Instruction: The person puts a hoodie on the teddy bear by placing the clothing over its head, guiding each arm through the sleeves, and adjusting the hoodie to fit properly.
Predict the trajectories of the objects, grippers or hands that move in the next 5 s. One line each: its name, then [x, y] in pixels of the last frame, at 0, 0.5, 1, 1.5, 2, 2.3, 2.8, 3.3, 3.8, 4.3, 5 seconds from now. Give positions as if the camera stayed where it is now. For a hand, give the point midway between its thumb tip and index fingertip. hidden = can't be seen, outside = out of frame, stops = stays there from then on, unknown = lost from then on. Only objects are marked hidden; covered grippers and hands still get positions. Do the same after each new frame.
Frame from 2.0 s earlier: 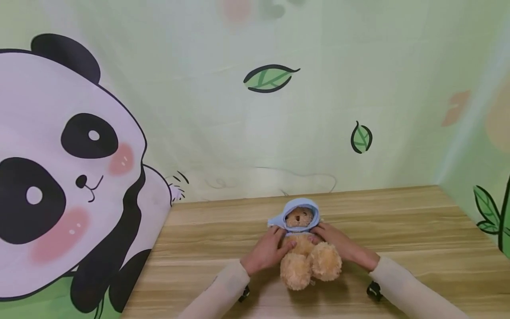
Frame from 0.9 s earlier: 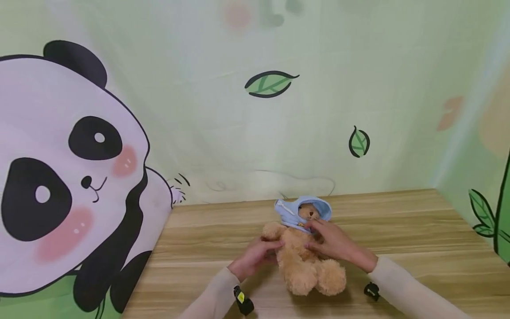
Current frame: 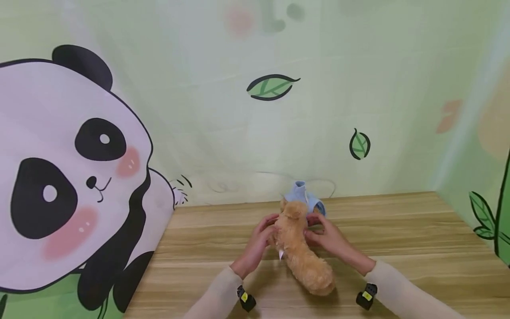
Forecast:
light blue toy hoodie: [304, 198] [302, 197] [308, 209] [313, 212] [294, 211] [300, 205] stops
left hand: [275, 217] [276, 221] [285, 222] [287, 226] [281, 205] [289, 201] [288, 205] [287, 208] [286, 208] stops
right hand: [298, 220] [302, 217] [303, 218] [307, 220] [308, 207] [304, 204] [299, 206] stops

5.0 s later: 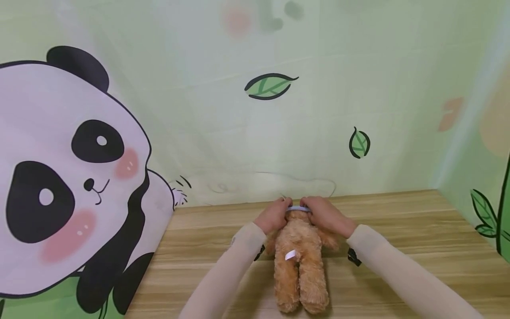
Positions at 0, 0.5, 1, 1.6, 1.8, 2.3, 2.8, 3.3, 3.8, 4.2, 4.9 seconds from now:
light blue toy hoodie: [298, 208] [298, 209] [298, 209] [297, 211] [297, 215] stops
left hand: [283, 210] [283, 206] [286, 209] [288, 223] [289, 225] [290, 231] [289, 236] [289, 237] [286, 241] [289, 234] [291, 232]
right hand: [298, 207] [298, 206] [297, 211] [298, 222] [299, 227] [300, 230] [301, 236] [302, 235] [302, 240] [301, 231] [299, 228]

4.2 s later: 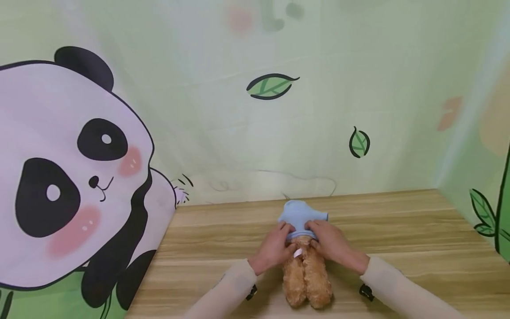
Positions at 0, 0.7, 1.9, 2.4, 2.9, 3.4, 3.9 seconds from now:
left hand: [290, 232] [291, 230] [291, 236] [293, 232] [291, 232] [291, 238] [291, 244]
right hand: [301, 229] [300, 227] [304, 233] [303, 229] [301, 233] [302, 239] [302, 243]

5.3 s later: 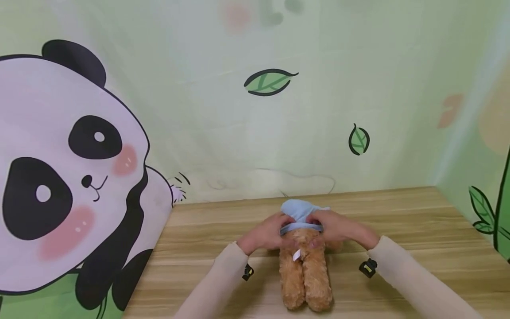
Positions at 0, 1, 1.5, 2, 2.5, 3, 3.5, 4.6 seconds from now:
light blue toy hoodie: [300, 214] [301, 221] stops
left hand: [291, 228] [293, 236] [289, 241] [290, 242] [289, 247] [287, 241] [285, 227] [288, 207]
right hand: [301, 230] [301, 236] [303, 238] [301, 243] [304, 247] [306, 246] [303, 227] [295, 204]

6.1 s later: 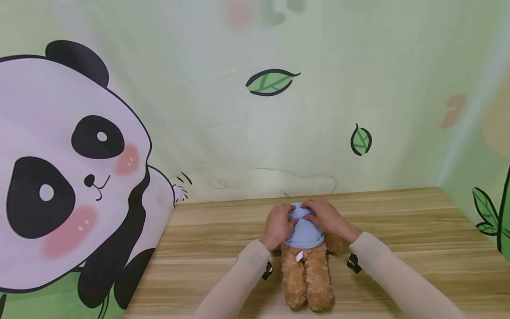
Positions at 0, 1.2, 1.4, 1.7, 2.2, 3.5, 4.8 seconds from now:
right hand: [297, 207] [298, 210] [298, 210] [297, 209] [297, 209] [299, 214] [306, 216]

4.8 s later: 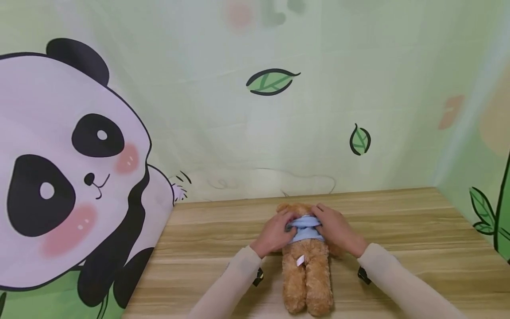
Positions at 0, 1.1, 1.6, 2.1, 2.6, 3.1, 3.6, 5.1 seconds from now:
brown teddy bear: [305, 252] [309, 252] [308, 252] [311, 252] [311, 253] [310, 253] [310, 254] [308, 240]
light blue toy hoodie: [305, 228] [308, 226] [309, 232] [308, 231] [308, 232] [307, 231] [306, 234] [310, 214]
left hand: [292, 217] [294, 235] [293, 240] [296, 238] [296, 241] [291, 242] [293, 248] [282, 212]
right hand: [305, 216] [312, 235] [313, 242] [314, 239] [311, 242] [305, 242] [309, 249] [303, 214]

